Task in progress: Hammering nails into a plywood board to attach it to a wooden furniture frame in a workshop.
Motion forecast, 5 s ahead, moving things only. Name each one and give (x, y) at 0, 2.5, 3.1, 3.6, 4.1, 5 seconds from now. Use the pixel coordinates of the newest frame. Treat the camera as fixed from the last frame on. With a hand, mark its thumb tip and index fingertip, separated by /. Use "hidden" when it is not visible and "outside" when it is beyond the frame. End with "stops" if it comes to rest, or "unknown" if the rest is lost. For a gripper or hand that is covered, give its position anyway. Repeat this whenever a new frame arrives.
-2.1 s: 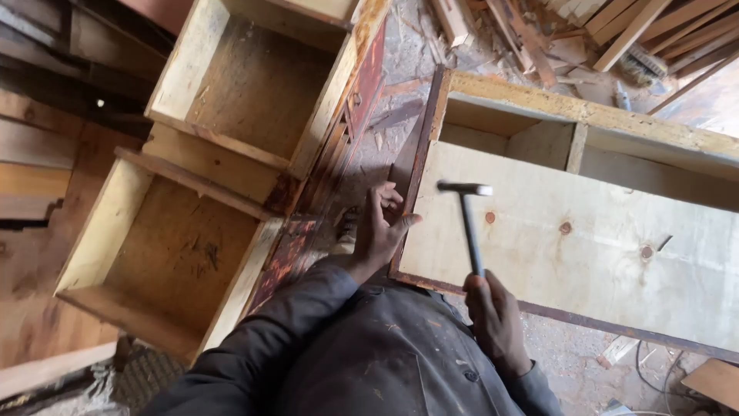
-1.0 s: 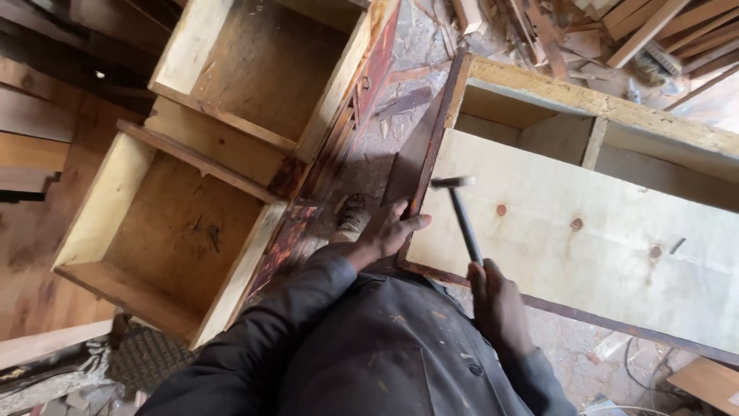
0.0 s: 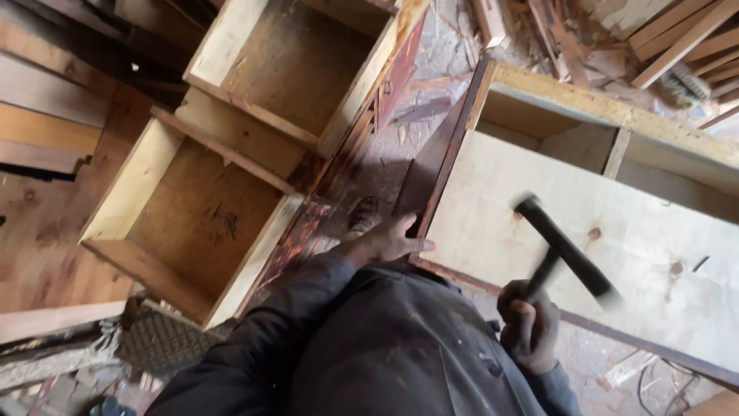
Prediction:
metal hammer: (547, 263) (493, 200) (499, 201) (505, 202) (579, 247) (610, 275)
left hand: (433, 245)/(412, 212) (204, 243)/(209, 244) (215, 213)/(218, 214) (204, 233)/(203, 238) (379, 164)/(381, 159) (444, 216)/(451, 226)
right hand: (525, 301)/(502, 309) (506, 237)/(482, 258) unknown

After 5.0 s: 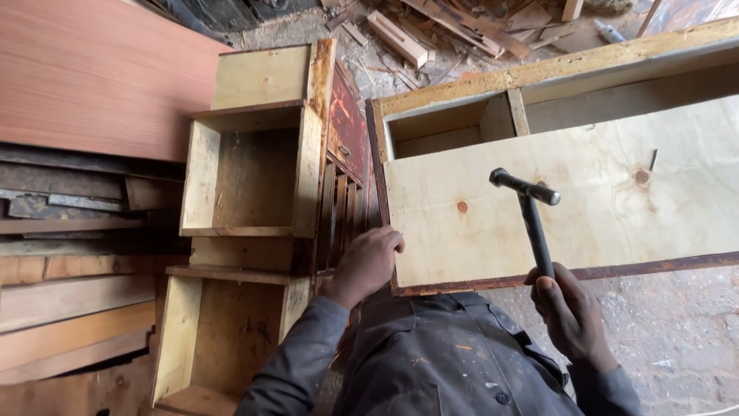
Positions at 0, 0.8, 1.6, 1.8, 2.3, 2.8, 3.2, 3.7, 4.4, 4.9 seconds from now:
metal hammer: (535, 229) (438, 280) (398, 290) (405, 294) (399, 282) (398, 284) (415, 313) (438, 323) (420, 279) (396, 304)
small nail: hidden (381, 235) (367, 245) (367, 242) (366, 239) (368, 243) (369, 243) hidden hidden hidden
left hand: (386, 245)/(396, 250) (378, 242)/(376, 240) (370, 246)/(357, 244) (369, 246)/(356, 245) (369, 246)/(355, 244) (369, 245)/(356, 241) (358, 230)/(354, 224) (369, 220)/(354, 201) (366, 221)/(355, 201) (355, 219)/(349, 203)
right hand: (544, 277)/(526, 285) (449, 332)/(446, 347) (400, 337)/(404, 351) (401, 340)/(403, 353) (401, 330)/(403, 348) (395, 328)/(399, 346) (383, 358)/(391, 370) (402, 359)/(406, 371) (409, 337)/(401, 358) (367, 354)/(383, 367)

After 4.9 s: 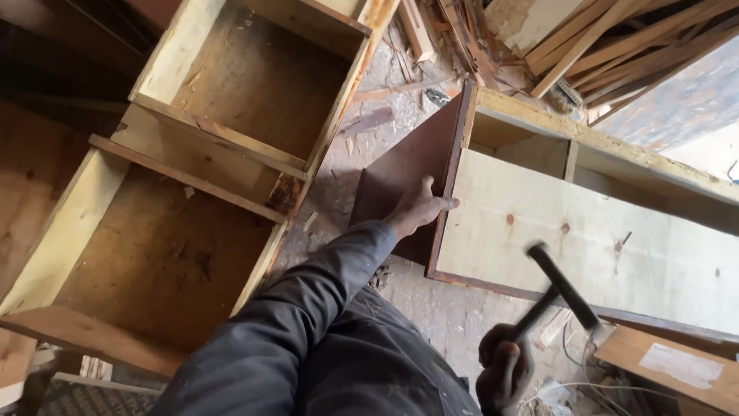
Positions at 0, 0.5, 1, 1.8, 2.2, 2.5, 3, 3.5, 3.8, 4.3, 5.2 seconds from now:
metal hammer: (545, 303) (538, 271) (484, 234) (517, 240) (541, 259) (565, 288) (552, 300) (504, 286) (524, 288) (519, 300) (485, 299)
small nail: hidden hidden hidden hidden hidden hidden (510, 328) (485, 279) (472, 254) (464, 252) (461, 249)
left hand: (459, 200)/(428, 178) (388, 231)/(372, 237) (164, 257)/(167, 256) (188, 289)/(191, 288) (292, 189)/(285, 182) (514, 296)/(518, 285) (520, 330)/(519, 317) (501, 316)/(504, 314) (469, 261)/(473, 259) (464, 252)/(465, 249) (462, 251)/(465, 236)
right hand: (509, 342)/(485, 354) (513, 323)/(491, 327) (461, 286)/(457, 307) (480, 294)/(485, 309) (502, 300)/(499, 310) (511, 323)/(516, 314) (504, 330)/(506, 326) (488, 325)/(490, 319) (498, 326)/(500, 325) (493, 343)/(492, 340) (485, 345)/(470, 342)

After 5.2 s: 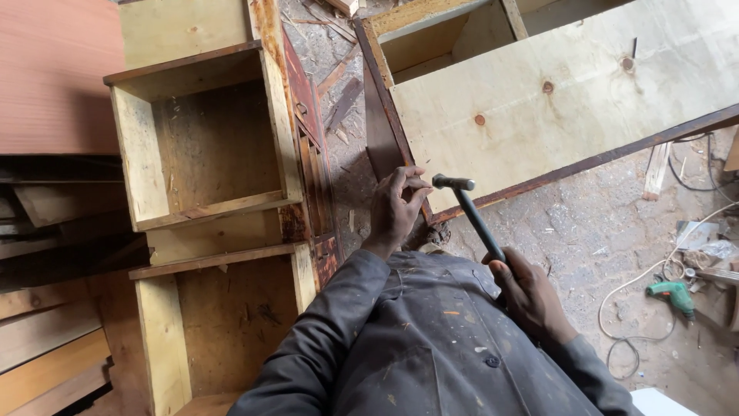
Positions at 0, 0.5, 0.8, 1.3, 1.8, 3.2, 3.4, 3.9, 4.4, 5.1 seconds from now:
metal hammer: (476, 220) (474, 221) (484, 221) (470, 216) (531, 237) (482, 223) (564, 226) (627, 261) (571, 249) (491, 216)
small nail: (430, 187) (429, 188) (429, 189) (426, 189) (412, 171) (424, 168) stops
left hand: (432, 188)/(424, 173) (433, 191)/(424, 176) (432, 192)/(421, 178) (431, 192)/(419, 178) (414, 171)/(394, 162) (408, 162)/(386, 153) (405, 161)/(385, 154) (405, 165)/(387, 157) (405, 167)/(387, 161) (408, 169)/(391, 162)
right hand: (495, 263)/(485, 266) (491, 263)/(484, 268) (497, 265)/(487, 269) (490, 262)/(484, 274) (523, 275)/(504, 278) (497, 267)/(506, 283) (522, 278)/(513, 293) (539, 286)/(526, 301) (522, 288)/(509, 294) (505, 257)/(500, 279)

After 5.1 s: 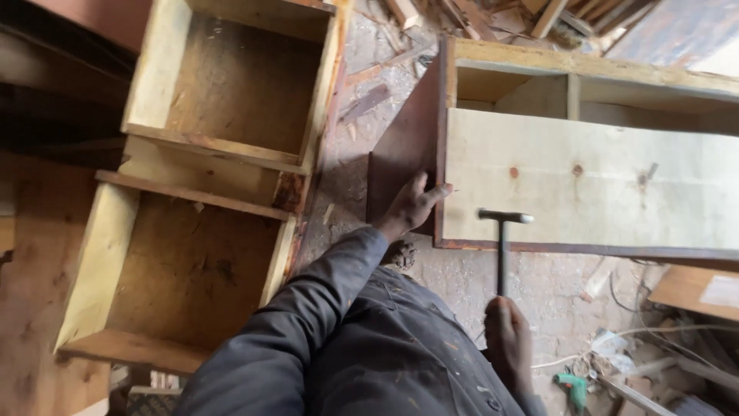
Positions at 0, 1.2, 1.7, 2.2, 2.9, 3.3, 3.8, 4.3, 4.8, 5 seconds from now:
metal hammer: (503, 254) (516, 248) (530, 255) (534, 241) (540, 241) (552, 233) (581, 244) (636, 267) (687, 245) (713, 222)
small nail: hidden hidden hidden hidden hidden hidden hidden (476, 188) (498, 189) (506, 190)
left hand: (451, 182)/(426, 169) (203, 293)/(204, 295) (208, 290)/(204, 291) (220, 300)/(225, 294) (212, 285)/(222, 280) (222, 277)/(227, 276) (220, 255)/(212, 253) (479, 191)/(484, 186) (505, 189)/(506, 187) (517, 184)/(519, 184)
right hand: (502, 296)/(490, 314) (502, 267)/(496, 299) (516, 269)/(506, 305) (515, 272)/(507, 305) (522, 270)/(510, 304) (526, 278)/(524, 306) (552, 283)/(543, 305) (600, 298)/(580, 318) (659, 278)/(643, 296) (694, 257)/(685, 276)

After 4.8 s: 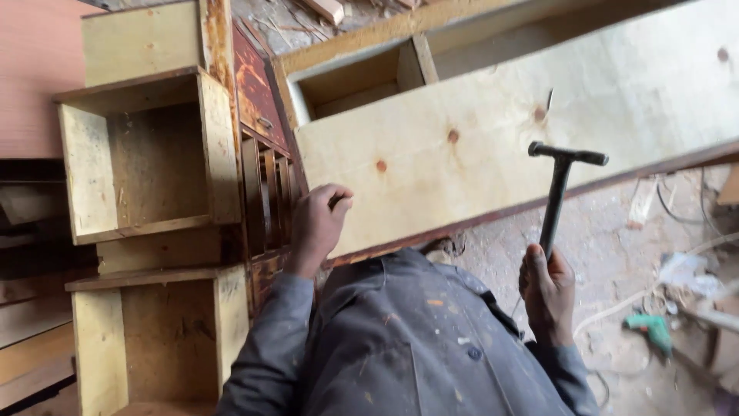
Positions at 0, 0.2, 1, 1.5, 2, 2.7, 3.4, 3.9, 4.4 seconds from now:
metal hammer: (557, 199) (592, 158) (569, 115) (525, 124) (523, 140) (500, 110) (486, 106) (469, 107) (470, 110)
small nail: hidden hidden (495, 228) (471, 161) (452, 110) (435, 86) (432, 86) (432, 85) (433, 91)
left hand: (349, 202)/(349, 199) (353, 194)/(356, 193) (492, 221)/(498, 223) (446, 219)/(451, 226) (452, 111)/(457, 104) (439, 88)/(436, 79) (434, 88)/(426, 83) (436, 90)/(429, 83) (412, 86)/(412, 101)
right hand: (535, 247)/(526, 270) (579, 207)/(579, 230) (552, 171)/(554, 184) (514, 172)/(519, 192) (519, 187)/(523, 205) (512, 166)/(497, 175) (491, 156)/(481, 166) (483, 153)/(476, 166) (488, 149)/(487, 166)

